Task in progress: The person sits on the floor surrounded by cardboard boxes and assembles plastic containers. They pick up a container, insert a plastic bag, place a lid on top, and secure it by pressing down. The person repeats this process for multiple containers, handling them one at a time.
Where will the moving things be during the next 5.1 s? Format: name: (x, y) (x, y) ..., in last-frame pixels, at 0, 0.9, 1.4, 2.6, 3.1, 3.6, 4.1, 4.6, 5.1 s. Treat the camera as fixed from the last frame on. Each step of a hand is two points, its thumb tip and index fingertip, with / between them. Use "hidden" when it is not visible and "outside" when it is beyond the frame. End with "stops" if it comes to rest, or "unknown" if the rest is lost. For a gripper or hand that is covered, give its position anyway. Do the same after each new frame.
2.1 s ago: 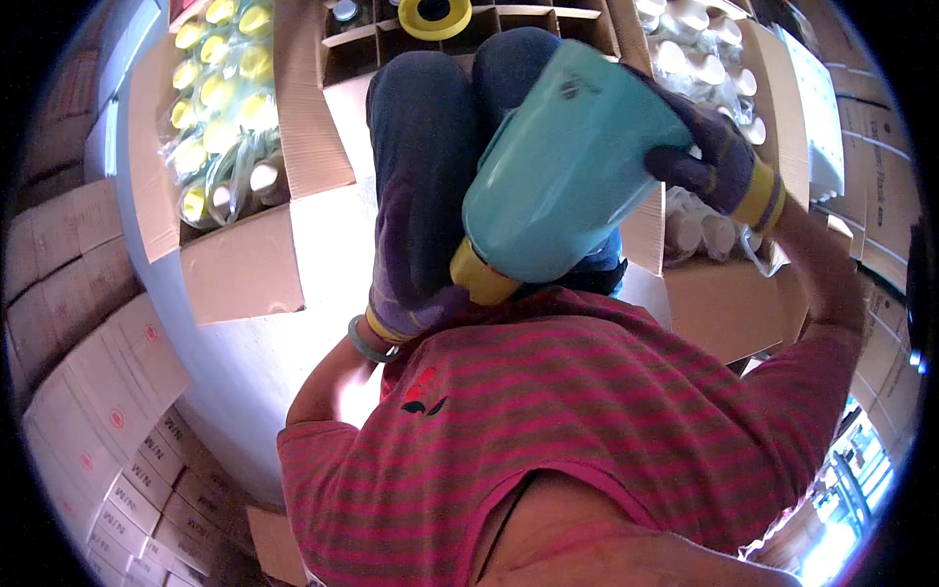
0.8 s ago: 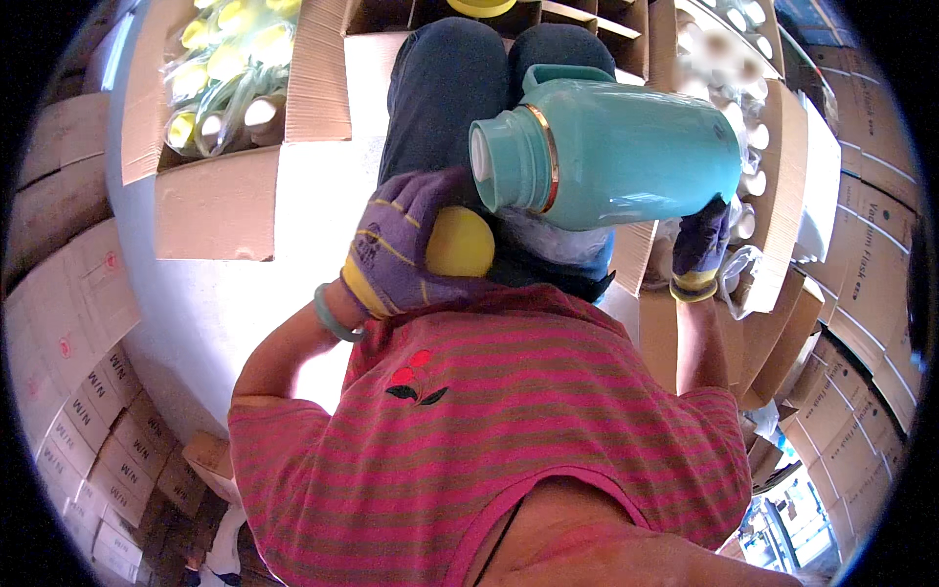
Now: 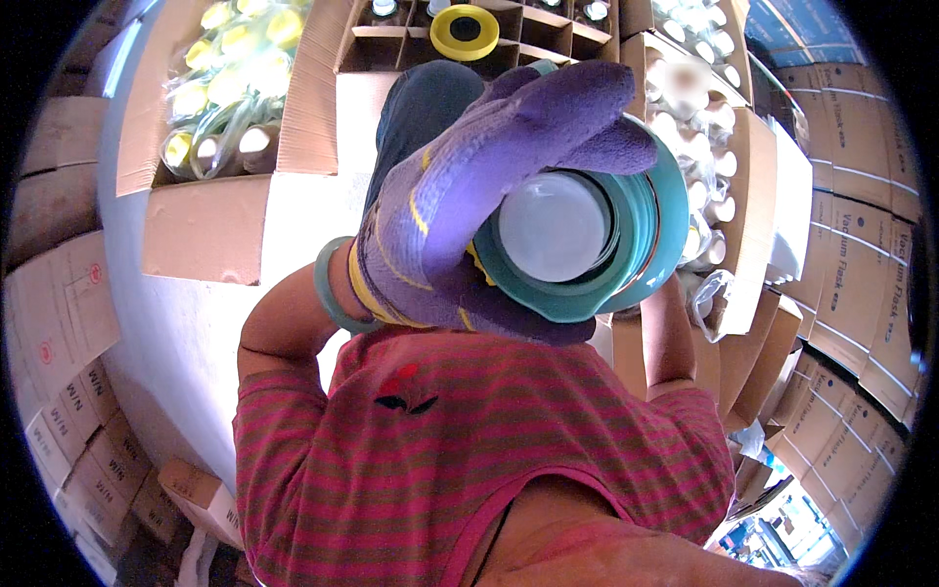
teal thermos flask body: (624, 220) (622, 244) (590, 275) (604, 208) (601, 204) (626, 188) (557, 135) (536, 175) (514, 154)
yellow cup cap: hidden hidden hidden (465, 282) (395, 151) (488, 202) (465, 204) (474, 259) hidden
left hand: (559, 331)/(607, 59) (534, 361)/(616, 98) (503, 363)/(580, 162) (453, 284)/(473, 223) (421, 201)/(369, 114) (475, 276)/(465, 203) (456, 282)/(438, 223) (453, 296)/(460, 274) (463, 56)/(481, 38)
right hand: (670, 175)/(633, 151) (658, 181)/(609, 159) (652, 177)/(597, 156) (677, 238)/(655, 220) (665, 245)/(657, 223) (700, 222)/(714, 190) (620, 112)/(617, 95) (536, 134)/(571, 98) (552, 93)/(545, 88)

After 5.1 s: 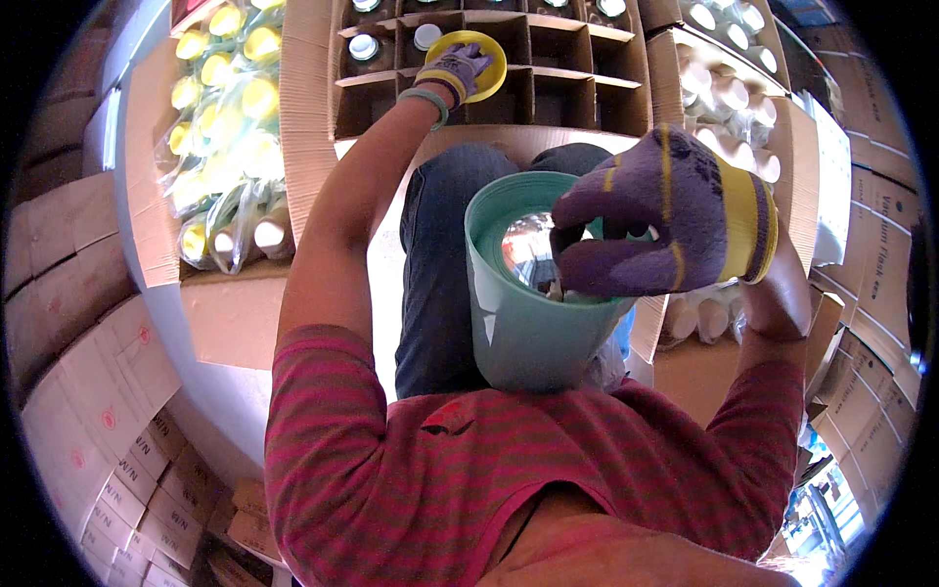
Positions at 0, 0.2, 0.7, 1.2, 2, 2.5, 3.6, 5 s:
teal thermos flask body: (543, 286) (541, 301) (541, 301) (541, 301) (541, 301) (541, 301) (528, 328) (515, 329)
yellow round base with black center: (468, 66) (471, 65) (406, 39) (525, 285) (636, 314) (627, 250) (556, 275) (547, 272)
left hand: (473, 82)/(489, 57) (471, 71)/(479, 47) (373, 44)/outside (503, 254)/(431, 107) (534, 218)/(449, 26) (541, 181)/(507, 67) (441, 182)/(515, 174) (449, 169)/(501, 149)
right hand: (583, 269)/(575, 223) (619, 151)/(579, 157) (615, 81)/(559, 49) outside (765, 491)/outside (785, 372)/(678, 37) (626, 301)/(588, 251) (613, 305)/(570, 239)

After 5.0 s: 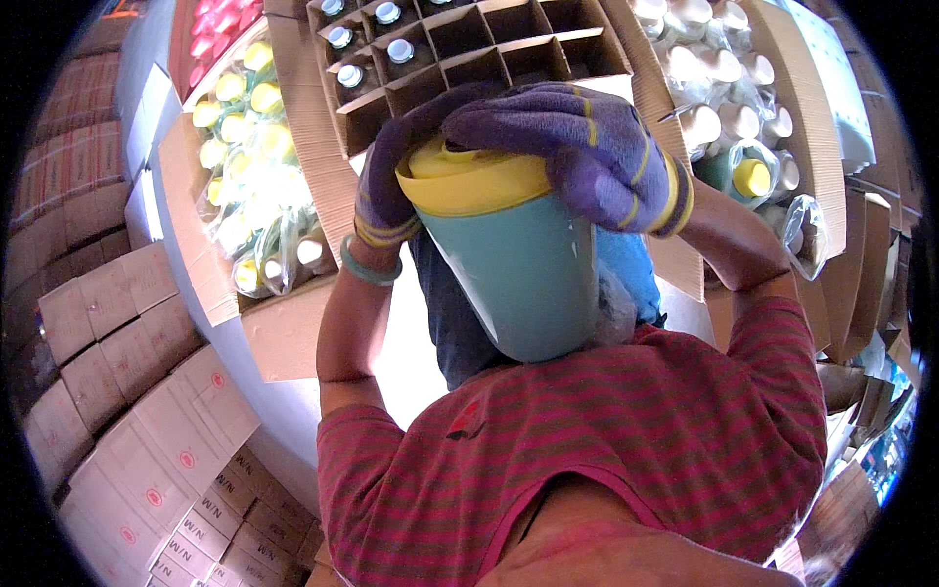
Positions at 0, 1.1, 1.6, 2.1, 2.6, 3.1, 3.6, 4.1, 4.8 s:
yellow round base with black center: (477, 169) (497, 162) (477, 172) (486, 170) (485, 173) (496, 178) (502, 186) (513, 171) (499, 174)
left hand: (401, 131)/(450, 108) (411, 152)/(411, 112) (396, 145)/(430, 88) (416, 150)/(426, 88) (399, 146)/(418, 104) (386, 146)/(419, 98) (325, 161)/(426, 93) (390, 142)/(448, 72) (394, 111)/(474, 57)
right hand: (546, 177)/(480, 132) (603, 198)/(557, 164) (602, 178)/(521, 148) (624, 199)/(519, 175) (626, 197)/(521, 177) (611, 167)/(521, 163) (587, 140)/(501, 146) (632, 156)/(539, 116) (579, 177)/(529, 137)

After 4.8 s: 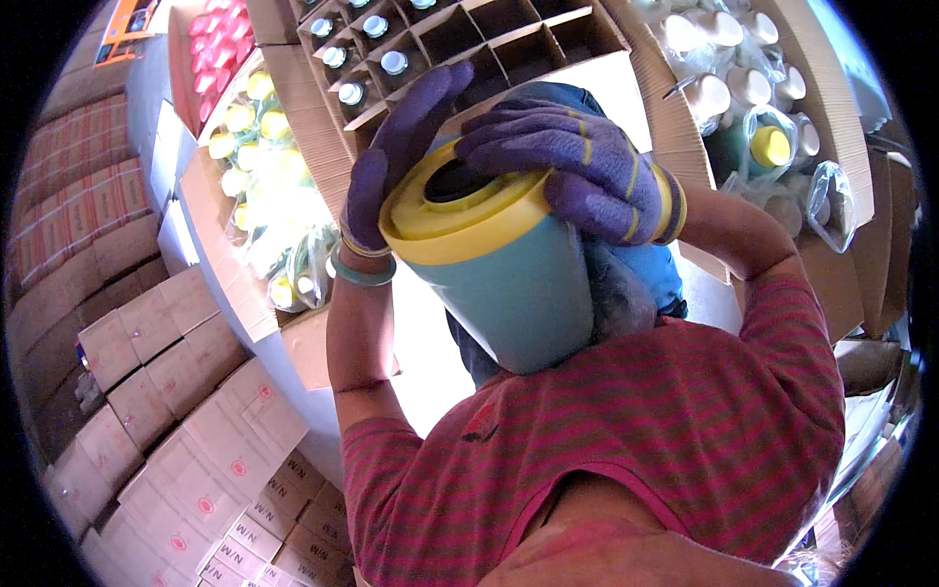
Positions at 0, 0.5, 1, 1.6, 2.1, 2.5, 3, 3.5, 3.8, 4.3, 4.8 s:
teal thermos flask body: (506, 286) (549, 301) (589, 339) (574, 392) (581, 369) (578, 379) (598, 371) (598, 374) (598, 376) (598, 379) (592, 372)
yellow round base with black center: (467, 198) (504, 220) (587, 264) (590, 370) (594, 304) (592, 335) (617, 311) (612, 345) (591, 346) (623, 324) (599, 345)
small dark metal tool: (676, 90) (669, 91) (664, 231) (609, 273) (558, 309) (577, 280) (598, 248) (607, 253) (612, 256) (621, 261) (606, 291)
left hand: (356, 158)/(431, 81) (459, 323)/(450, 249) (602, 383)/(574, 358) (542, 466)/(538, 458) (588, 391)/(565, 377) (559, 435)/(546, 416) (607, 397)/(580, 381) (573, 437)/(559, 416) (559, 438)/(546, 422) (604, 411)/(581, 391) (558, 438)/(542, 407)
right hand: (546, 189)/(491, 156) (669, 100)/(669, 67) (709, 209)/(700, 195) (657, 395)/(625, 391) (563, 300)/(588, 251) (653, 378)/(629, 377) (603, 261)/(615, 207) (679, 363)/(644, 354) (633, 330)/(608, 331) (600, 270)/(623, 244) (673, 362)/(629, 356)

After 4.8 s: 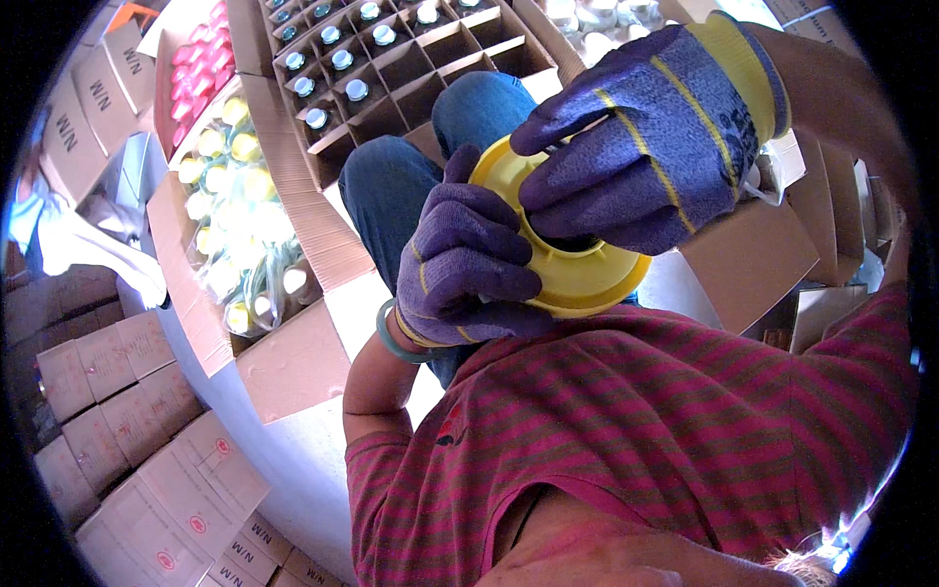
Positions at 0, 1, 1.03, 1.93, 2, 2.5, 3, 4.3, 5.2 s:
teal thermos flask body: (562, 280) (546, 267) (536, 255) (490, 209) (491, 207) (486, 211) (470, 193) stops
yellow round base with black center: (562, 227) (555, 170) (534, 161) (467, 132) (466, 133) (445, 134) (434, 115) stops
clear plastic bag: (578, 229) (578, 229) (578, 229) (578, 229) (578, 229) (570, 225) (455, 25) (419, 42) (433, 104)
left hand: (543, 334)/(519, 285) (556, 238)/(526, 210) (532, 226)/(502, 201) (441, 175)/(417, 161) (434, 175)/(409, 163) (455, 188)/(423, 137) (404, 69)/(392, 42) (369, 77)/(356, 68) (430, 245)/(425, 227)
right hand: (635, 225)/(592, 218) (558, 145)/(542, 115) (562, 122)/(548, 97) (605, 131)/(605, 112) (598, 150)/(597, 134) (562, 249)/(551, 227) outside outside (541, 160)/(531, 162)

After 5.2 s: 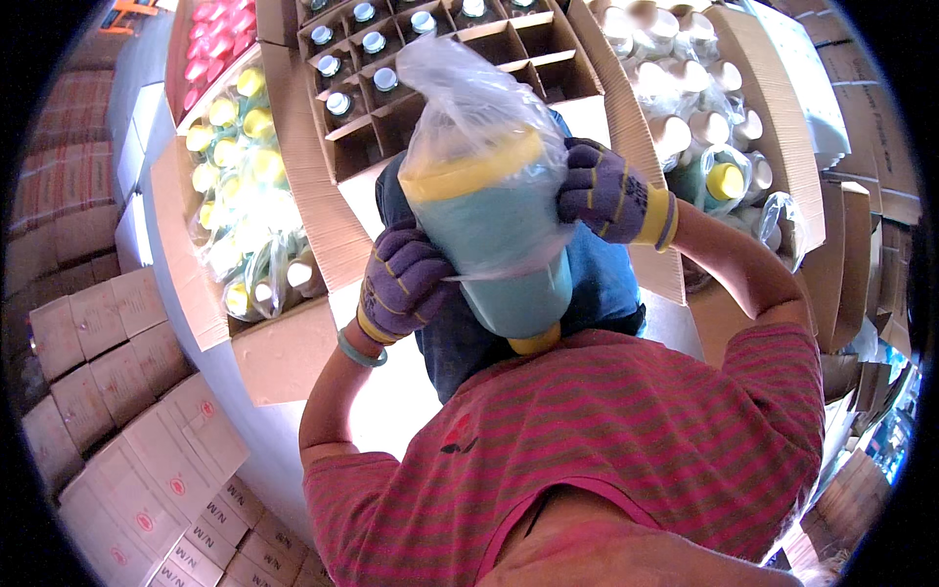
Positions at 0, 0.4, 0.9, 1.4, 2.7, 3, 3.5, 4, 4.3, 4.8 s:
teal thermos flask body: (499, 242) (481, 226) (493, 226) (456, 186) (679, 186) (722, 205) stops
yellow cup cap: (534, 339) (533, 322) (525, 322) (400, 304) (689, 184) (695, 193) stops
yellow round base with black center: (472, 161) (434, 146) (456, 136) (516, 90) hidden hidden hidden hidden hidden hidden
clear plastic bag: (477, 147) (463, 139) (516, 173) (483, 181) (669, 163) (703, 214) stops
bagged cream thermos flask: (671, 138) (671, 138) (671, 138) (671, 138) (671, 138) (671, 138) (671, 138) (690, 142) (672, 133) (692, 130)
left hand: (448, 282)/(445, 266) (421, 279)/(415, 255) (444, 263)/(430, 249) (409, 330)/(382, 306) (442, 258)/(440, 216) (470, 244)/(465, 204) (464, 254)/(460, 224) (464, 274)/(462, 243) (485, 275)/(486, 240) (483, 275)/(490, 254)
right hand: (575, 209)/(564, 210) (520, 189)/(506, 164) (542, 284)/(546, 261) (493, 292)/(493, 222) (656, 206)/(659, 212) (695, 178)/(700, 168) (612, 152)/(612, 153) (659, 173)/(680, 172) (637, 148)/(646, 155) (652, 156)/(659, 165)

